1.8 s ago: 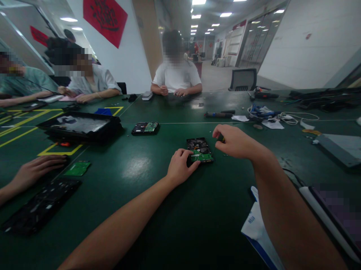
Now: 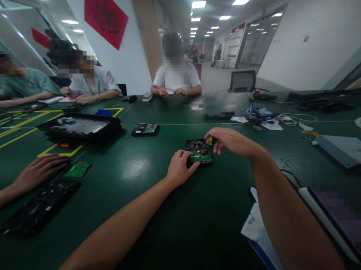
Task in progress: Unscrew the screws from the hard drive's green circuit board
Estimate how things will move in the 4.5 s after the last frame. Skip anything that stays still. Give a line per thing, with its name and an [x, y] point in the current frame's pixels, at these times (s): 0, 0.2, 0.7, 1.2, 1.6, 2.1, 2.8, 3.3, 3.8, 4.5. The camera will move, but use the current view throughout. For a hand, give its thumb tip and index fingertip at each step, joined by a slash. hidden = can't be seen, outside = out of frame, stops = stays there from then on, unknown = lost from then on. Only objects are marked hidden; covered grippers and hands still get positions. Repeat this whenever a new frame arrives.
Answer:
right hand: [209, 131]/[206, 141] [210, 132]/[210, 140] [211, 128]/[209, 136] [211, 131]/[213, 137] [211, 128]/[209, 137] [210, 132]/[213, 138] [210, 133]/[210, 137] [211, 130]/[207, 134] [211, 129]/[211, 137] [210, 131]/[210, 136]

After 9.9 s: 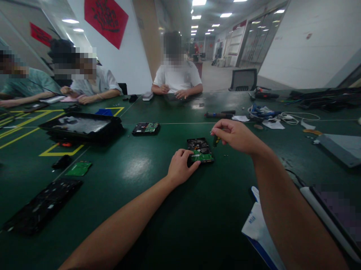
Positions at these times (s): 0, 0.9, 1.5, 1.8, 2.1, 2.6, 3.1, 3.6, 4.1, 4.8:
yellow and black screwdriver: [216, 140] [215, 139] [217, 139] [216, 139] [216, 141] [210, 138] [219, 137] [224, 139] stops
left hand: [198, 162]/[194, 154] [193, 157]/[192, 154] [188, 154]/[190, 156] [190, 156]/[190, 157] [190, 156]/[192, 153] [196, 158]/[195, 155] [203, 165]/[200, 158] [208, 164]/[202, 158] [207, 162]/[200, 158] [202, 164]/[200, 157]
right hand: [212, 130]/[214, 133] [213, 128]/[212, 135] [212, 129]/[214, 133] [213, 130]/[213, 134] [211, 133]/[214, 135] [203, 130]/[207, 130] [215, 139]/[218, 130] [219, 146]/[226, 129] [220, 147]/[227, 130] [219, 145]/[229, 128]

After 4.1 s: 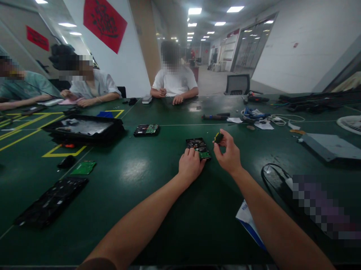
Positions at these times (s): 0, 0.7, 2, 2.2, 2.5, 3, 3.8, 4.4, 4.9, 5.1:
hard drive with green circuit board: [198, 149] [198, 149] [198, 149] [198, 150] [198, 150] [196, 151] [191, 156] [197, 165] stops
yellow and black screwdriver: [218, 138] [221, 138] [232, 155] hidden hidden hidden hidden hidden hidden hidden
left hand: [205, 159]/[199, 155] [200, 161]/[198, 155] [207, 163]/[205, 157] [210, 163]/[207, 158] [216, 160]/[208, 155] [200, 166]/[199, 162] [185, 167]/[181, 151] [187, 179]/[188, 159] [188, 183]/[191, 159] [188, 182]/[192, 161]
right hand: [216, 145]/[221, 129] [215, 143]/[224, 128] [229, 149]/[230, 147] [227, 150]/[226, 150] [223, 152]/[223, 153] [225, 151]/[224, 153] [225, 149]/[226, 150] [214, 147]/[213, 148] [199, 155]/[199, 156] [200, 155]/[200, 156]

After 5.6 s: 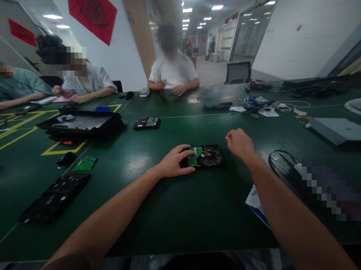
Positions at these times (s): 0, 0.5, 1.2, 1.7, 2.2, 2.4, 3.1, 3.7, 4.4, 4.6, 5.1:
hard drive with green circuit board: [203, 157] [205, 156] [205, 154] [205, 154] [204, 152] [200, 149] [195, 149] stops
yellow and black screwdriver: hidden hidden hidden [229, 123] [219, 124] [218, 124] [207, 134] [209, 135] [208, 136] [203, 137] [204, 136]
left hand: [193, 171]/[197, 152] [195, 168]/[197, 151] [196, 166]/[198, 151] [196, 168]/[198, 150] [197, 164]/[196, 148] [196, 162]/[194, 146] stops
right hand: [226, 137]/[226, 138] [229, 140]/[230, 141] [228, 139]/[230, 140] [226, 126]/[226, 114] [217, 128]/[217, 113] [212, 128]/[220, 112] [201, 143]/[209, 124] [203, 144]/[210, 124] [203, 144]/[209, 123] [201, 144]/[204, 125] [201, 143]/[204, 125]

